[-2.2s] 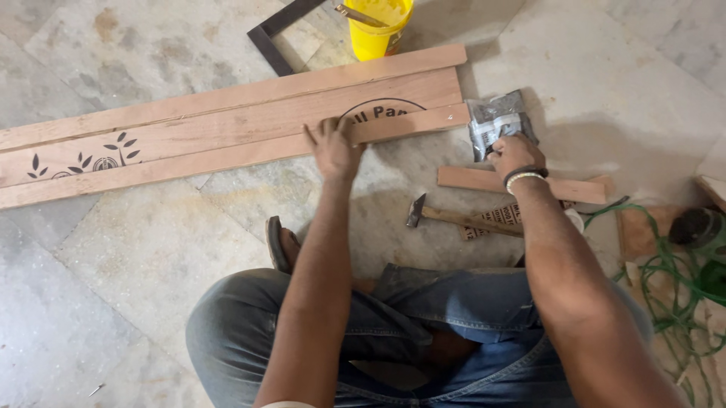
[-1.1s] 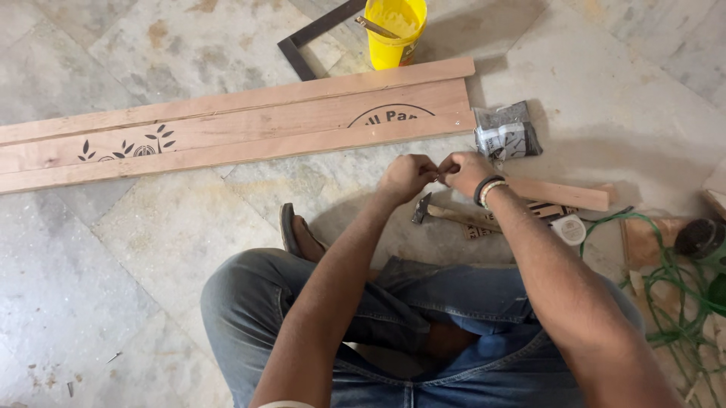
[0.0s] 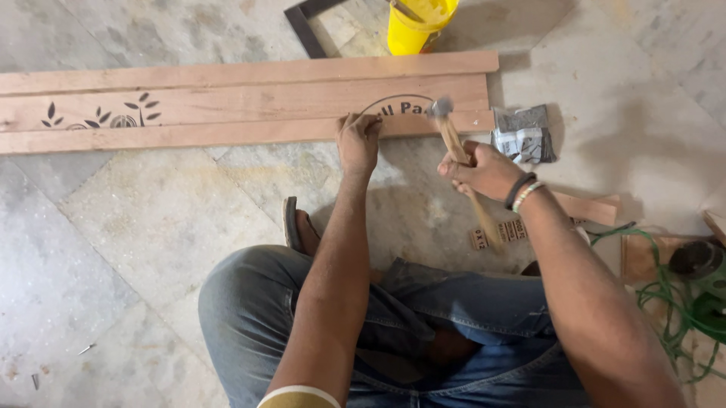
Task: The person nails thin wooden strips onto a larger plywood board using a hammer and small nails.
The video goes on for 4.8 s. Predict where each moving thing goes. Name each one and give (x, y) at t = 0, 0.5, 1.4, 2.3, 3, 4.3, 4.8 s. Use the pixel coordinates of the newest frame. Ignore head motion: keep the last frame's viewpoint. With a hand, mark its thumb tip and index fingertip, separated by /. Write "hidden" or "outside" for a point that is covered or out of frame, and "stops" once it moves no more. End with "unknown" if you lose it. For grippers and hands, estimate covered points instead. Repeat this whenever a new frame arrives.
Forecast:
wooden-handled hammer: (461, 161) (430, 159) (421, 144) (433, 150) (430, 152) (412, 158) (445, 75)
left hand: (376, 125)/(375, 120) (377, 127)/(375, 122) (376, 128)/(375, 124) (345, 145)/(344, 117) (345, 143)/(343, 117) (362, 144)/(349, 116) (360, 142)/(350, 115)
right hand: (440, 174)/(445, 178) (425, 164)/(425, 175) (422, 171)/(430, 137) (431, 166)/(435, 161) (427, 169)/(435, 157) (418, 182)/(423, 177) (435, 152)/(435, 147)

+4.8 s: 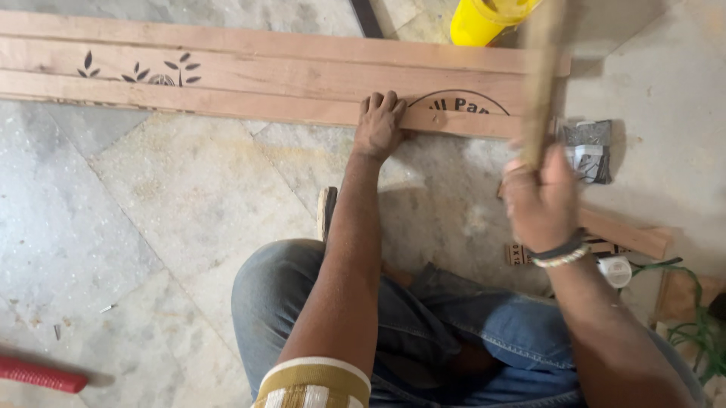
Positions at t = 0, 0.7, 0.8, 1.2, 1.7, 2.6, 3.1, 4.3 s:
wooden-handled hammer: (540, 79) (467, 163) (466, 168) (466, 169) (464, 163) (719, 105) outside (493, 170)
right hand: (511, 166)/(509, 159) (473, 178)/(471, 181) (467, 187)/(466, 189) (465, 193)/(470, 192) (458, 196)/(462, 193) (578, 166)/(579, 160) (607, 172)/(608, 161) (493, 180)/(504, 179)

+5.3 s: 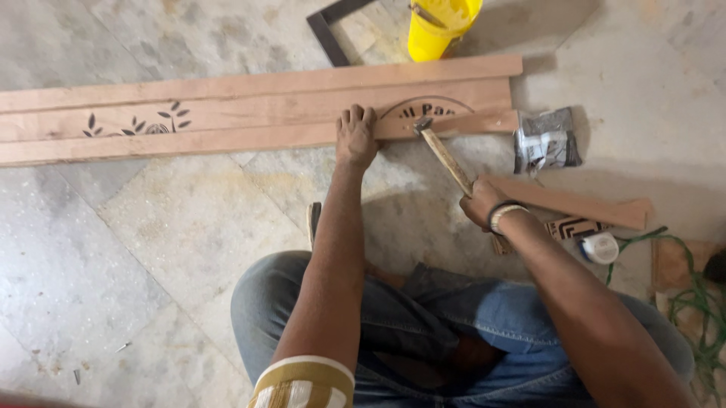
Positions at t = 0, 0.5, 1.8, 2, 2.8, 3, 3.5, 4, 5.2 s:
wooden-handled hammer: (456, 173) (455, 237) (458, 232) (458, 232) (458, 232) (458, 232) (458, 232) (458, 232) (464, 188)
long plywood board with edge strips: (238, 113) (238, 113) (274, 116) (271, 112) (315, 107) (312, 111) (299, 124) stops
short wooden strip: (563, 203) (563, 203) (564, 222) (553, 231) (569, 231) stops
plastic bag of nails: (547, 139) (547, 139) (574, 158) (570, 171) stops
small nail: hidden hidden hidden hidden hidden hidden hidden (518, 159) (362, 136)
left hand: (384, 144)/(373, 117) (389, 142)/(379, 116) (397, 145)/(388, 115) (388, 142)/(377, 117) (425, 154)/(422, 114) (399, 150)/(396, 116) (397, 146)/(394, 120) (440, 144)/(427, 119) (362, 135)/(364, 131)
right hand: (464, 188)/(473, 176) (481, 258)/(472, 235) (545, 196)/(560, 190) (550, 206)/(563, 205) (570, 189)/(570, 190) (561, 206)/(559, 201) (549, 203)/(550, 196) (515, 164)/(512, 159) (463, 205)/(458, 198)

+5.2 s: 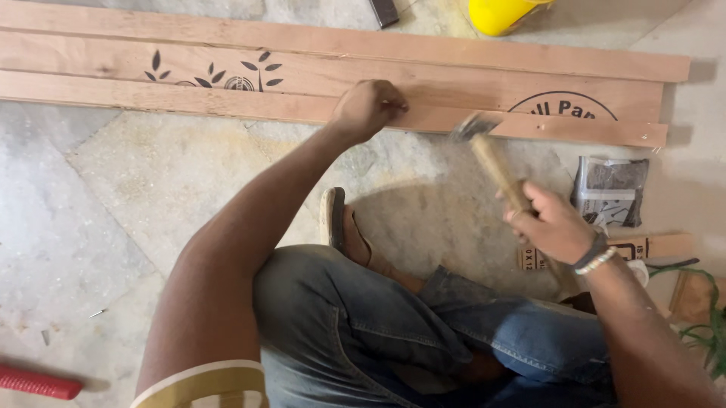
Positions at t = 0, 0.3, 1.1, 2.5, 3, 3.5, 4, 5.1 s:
wooden-handled hammer: (510, 190) (477, 162) (455, 132) (495, 105) (481, 98) (560, 105) (595, 167) (430, 159)
left hand: (400, 106)/(404, 101) (397, 111)/(396, 105) (399, 116)/(397, 112) (375, 130)/(368, 94) stops
right hand: (507, 212)/(500, 201) (468, 183)/(460, 172) (446, 172)/(444, 162) (455, 166)/(449, 159) (458, 163)/(451, 165) (477, 178)/(472, 180) (474, 177)/(471, 176) (436, 180)/(440, 180)

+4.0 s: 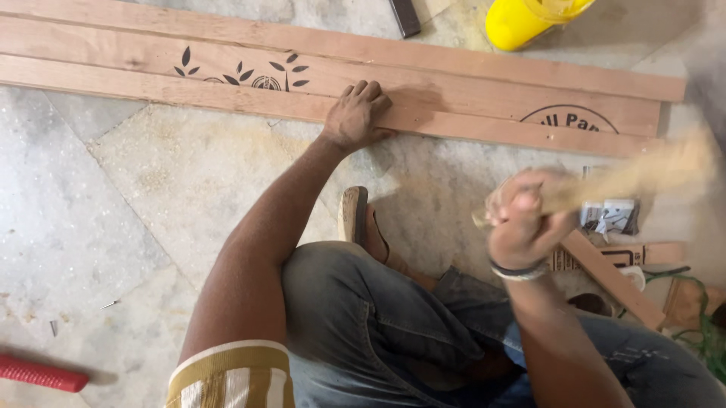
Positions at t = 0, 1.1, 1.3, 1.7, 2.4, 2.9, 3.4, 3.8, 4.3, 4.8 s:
wooden-handled hammer: (618, 184) (445, 165) (635, 133) (529, 107) (455, 177) (468, 197) (459, 204) (446, 204) (444, 263) (445, 398)
left hand: (389, 135)/(386, 102) (391, 133)/(386, 100) (390, 135)/(387, 102) (390, 133)/(388, 101) (391, 133)/(388, 100) (397, 133)/(391, 100) (391, 131)/(392, 97) (310, 138)/(305, 127) outside outside
right hand: (501, 185)/(495, 184) (450, 185)/(453, 186) (513, 172)/(519, 158) (493, 179)/(489, 178) (445, 199)/(451, 206) (467, 222)/(471, 221) (458, 221)/(465, 218) (445, 215)/(455, 204) (434, 224)/(443, 208) (413, 231)/(410, 229)

